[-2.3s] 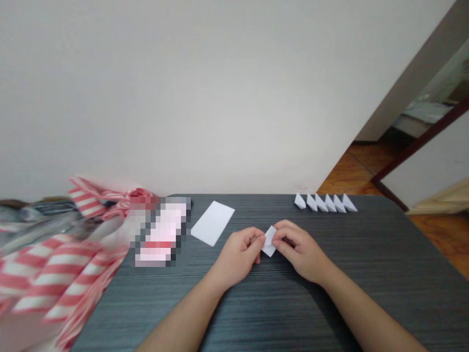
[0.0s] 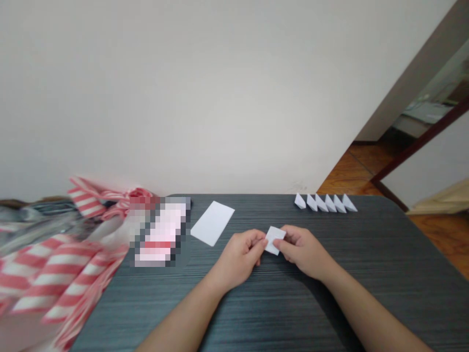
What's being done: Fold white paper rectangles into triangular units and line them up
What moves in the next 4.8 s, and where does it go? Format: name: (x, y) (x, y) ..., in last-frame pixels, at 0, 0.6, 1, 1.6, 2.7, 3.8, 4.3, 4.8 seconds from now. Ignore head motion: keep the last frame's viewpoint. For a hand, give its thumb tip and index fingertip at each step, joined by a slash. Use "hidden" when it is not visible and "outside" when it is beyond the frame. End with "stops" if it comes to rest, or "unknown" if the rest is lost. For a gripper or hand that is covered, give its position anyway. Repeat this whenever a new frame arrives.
left hand: (268, 241)/(269, 251) (272, 245)/(272, 261) (267, 237)/(272, 258) (271, 246)/(271, 264) (270, 241)/(268, 258) (270, 244)/(271, 263) (268, 241)/(266, 261) (268, 242)/(266, 261)

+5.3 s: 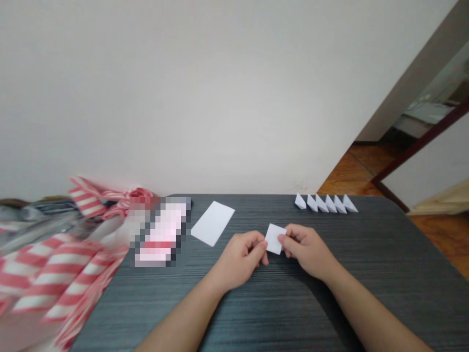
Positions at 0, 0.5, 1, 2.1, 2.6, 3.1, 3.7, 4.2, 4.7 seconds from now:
left hand: (269, 243)/(267, 260) (269, 241)/(265, 257) (270, 243)/(268, 259) (268, 241)/(267, 259) (267, 239)/(267, 255) (272, 246)/(272, 252) (271, 242)/(270, 248) (262, 230)/(269, 250) (267, 236)/(267, 246)
right hand: (279, 238)/(286, 249) (275, 243)/(281, 255) (279, 239)/(285, 252) (279, 236)/(286, 250) (277, 239)/(282, 251) (276, 241)/(280, 252) (276, 244)/(275, 249) (283, 237)/(276, 237) (276, 250)/(270, 245)

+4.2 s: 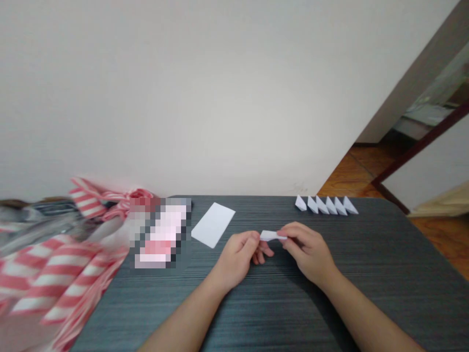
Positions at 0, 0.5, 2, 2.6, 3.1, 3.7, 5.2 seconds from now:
left hand: (261, 232)/(269, 252) (267, 237)/(267, 247) (270, 243)/(272, 253) (270, 243)/(271, 253) (270, 243)/(270, 253) (270, 243)/(270, 255) (270, 246)/(271, 262)
right hand: (283, 238)/(276, 238) (276, 252)/(270, 247) (278, 241)/(279, 253) (277, 242)/(276, 251) (278, 242)/(278, 253) stops

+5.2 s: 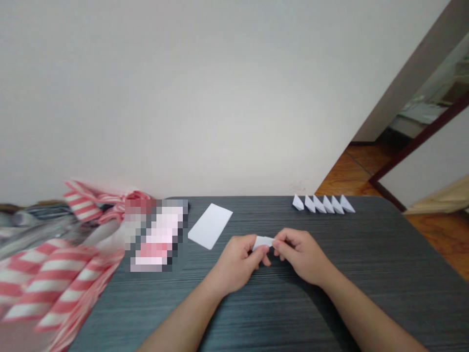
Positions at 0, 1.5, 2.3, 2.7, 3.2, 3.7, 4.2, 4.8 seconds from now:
folded white paper: (263, 242) (264, 241) (261, 243) (260, 244) (259, 246) (264, 239) (267, 242) (273, 244)
left hand: (268, 247)/(269, 263) (269, 249)/(271, 255) (267, 249)/(270, 255) (266, 246)/(268, 257) (268, 246)/(270, 256) (268, 248)/(270, 254) (270, 249)/(271, 256) (271, 248)/(275, 250)

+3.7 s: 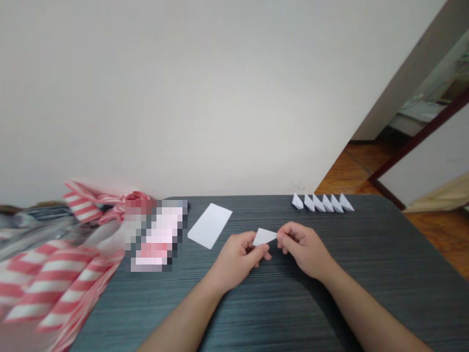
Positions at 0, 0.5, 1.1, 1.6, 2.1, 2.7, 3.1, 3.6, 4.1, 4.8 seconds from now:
folded white paper: (264, 237) (267, 240) (273, 242) (268, 243) (269, 246) (270, 248) (269, 253) (267, 246) (267, 246) (269, 241)
left hand: (269, 246)/(270, 252) (270, 246)/(271, 254) (271, 246)/(275, 247) (271, 248)/(274, 238) (268, 243)/(264, 247) (270, 247)/(269, 255) (269, 248)/(262, 263) (269, 244)/(269, 259) (268, 244)/(268, 259) (264, 236)/(269, 254)
right hand: (278, 236)/(280, 245) (276, 241)/(276, 249) (274, 242)/(272, 246) (272, 241)/(267, 243) (273, 241)/(277, 247) (273, 241)/(277, 248) (272, 243)/(269, 249) (271, 243)/(269, 246) (273, 242)/(276, 252) (276, 239)/(276, 250)

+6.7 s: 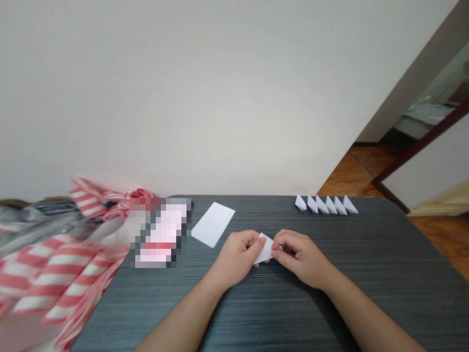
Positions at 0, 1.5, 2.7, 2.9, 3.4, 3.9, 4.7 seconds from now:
folded white paper: (265, 248) (268, 244) (269, 243) (270, 244) (273, 242) (270, 239) (265, 242)
right hand: (274, 253)/(274, 257) (274, 246)/(276, 257) (273, 246)/(277, 255) (272, 249)/(274, 256) (274, 246)/(278, 256) stops

